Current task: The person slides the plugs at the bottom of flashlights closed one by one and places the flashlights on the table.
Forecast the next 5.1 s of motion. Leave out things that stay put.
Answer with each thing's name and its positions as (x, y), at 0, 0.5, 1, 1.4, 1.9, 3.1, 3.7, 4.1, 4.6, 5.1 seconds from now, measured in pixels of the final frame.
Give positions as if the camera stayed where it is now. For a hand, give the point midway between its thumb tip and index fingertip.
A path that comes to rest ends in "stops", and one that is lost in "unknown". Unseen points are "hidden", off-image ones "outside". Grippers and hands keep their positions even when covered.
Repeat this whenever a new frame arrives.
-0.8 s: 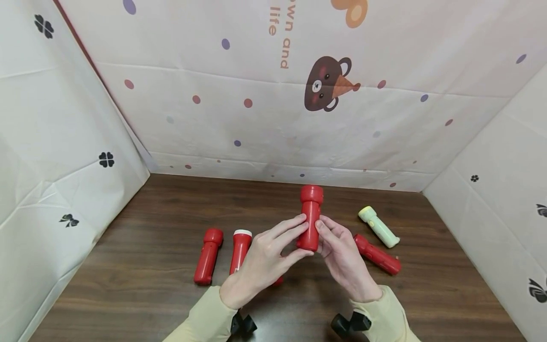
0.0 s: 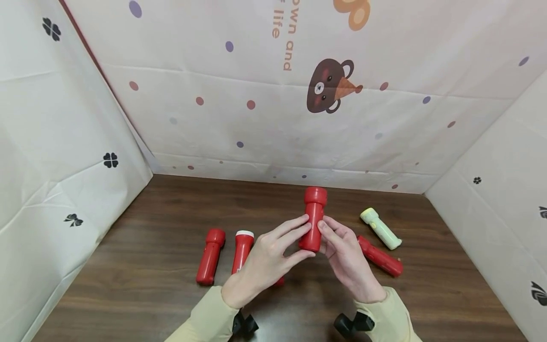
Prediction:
red flashlight: (314, 219) (315, 219) (312, 220) (311, 224) (311, 227) (312, 241) (310, 249) (309, 253) (308, 256) (307, 258)
left hand: (315, 243) (312, 236) (308, 219) (310, 206) (314, 207) (310, 226) (307, 237) (307, 242) stops
right hand: (316, 221) (316, 220) (316, 221) (315, 223) (314, 227) (314, 243) (309, 256) (309, 261) (309, 266) (309, 268)

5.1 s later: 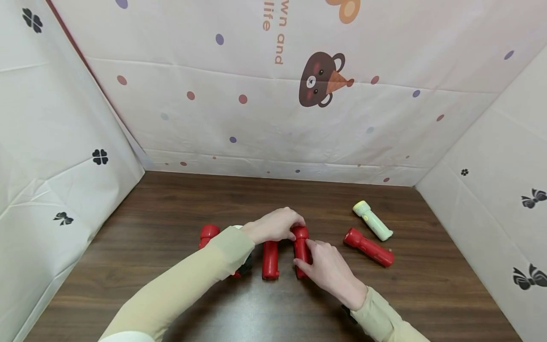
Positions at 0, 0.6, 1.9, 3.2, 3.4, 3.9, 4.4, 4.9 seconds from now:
red flashlight: (368, 247) (368, 247) (368, 247) (369, 244) (368, 243) (366, 236) (365, 230) (363, 225)
left hand: (302, 237) (302, 236) (313, 229) (334, 239) (338, 239) (348, 242) (354, 241) (362, 242)
right hand: (303, 261) (303, 261) (342, 240) (365, 244) (365, 244) (365, 233) (366, 225) (366, 218)

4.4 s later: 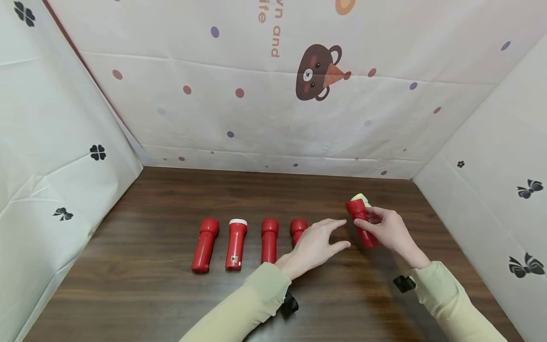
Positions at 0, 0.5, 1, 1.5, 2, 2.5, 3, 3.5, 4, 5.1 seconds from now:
red flashlight: (362, 223) (360, 218) (362, 215) (355, 218) (346, 219) (335, 222) (325, 225) (321, 227) (317, 229) (314, 226)
left hand: (351, 234) (359, 235) (362, 239) (352, 241) (344, 243) (332, 247) (321, 250) (318, 253) (315, 252) (313, 251)
right hand: (363, 218) (363, 211) (366, 210) (359, 214) (351, 215) (339, 219) (329, 226) (325, 227) (321, 227) (317, 226)

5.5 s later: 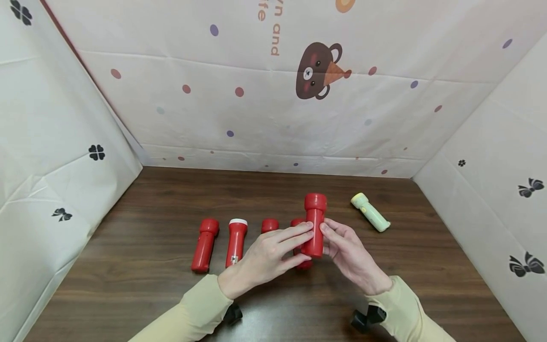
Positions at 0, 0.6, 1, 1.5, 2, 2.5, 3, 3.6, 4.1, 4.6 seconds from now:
red flashlight: (314, 225) (313, 224) (313, 222) (311, 220) (311, 219) (313, 222) (314, 223) (315, 230) (319, 229) (325, 229)
left hand: (314, 249) (315, 248) (315, 246) (315, 244) (315, 243) (316, 245) (314, 241) (314, 220) (320, 210) (324, 210)

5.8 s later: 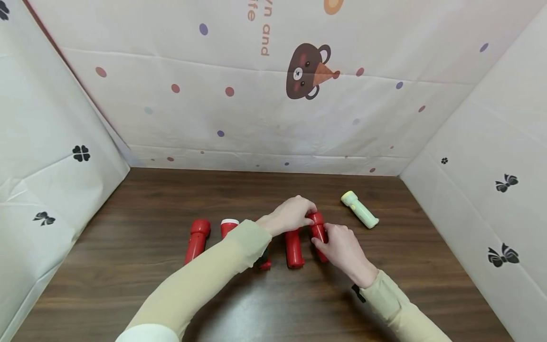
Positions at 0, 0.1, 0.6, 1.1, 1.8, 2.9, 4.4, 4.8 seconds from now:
left hand: (317, 222) (317, 223) (317, 224) (318, 225) (318, 226) (325, 212) (348, 215) (350, 216)
right hand: (321, 241) (321, 243) (322, 244) (322, 246) (321, 246) (349, 215) (361, 210) (359, 207)

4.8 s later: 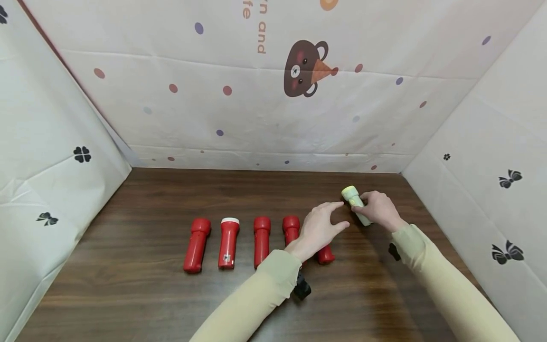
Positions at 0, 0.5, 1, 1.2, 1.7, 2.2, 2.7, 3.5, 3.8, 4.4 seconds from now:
pale green flashlight with yellow rim: (357, 205) (353, 201) (348, 197) (347, 195) (341, 196) (336, 199) (328, 204) (315, 216) (311, 221) (307, 226)
left hand: (350, 214) (354, 211) (353, 213) (350, 212) (344, 214) (336, 220) (328, 227) (313, 242) (310, 247) (305, 252)
right hand: (360, 206) (356, 200) (351, 197) (349, 194) (344, 193) (339, 197) (331, 203) (319, 216) (315, 222) (309, 226)

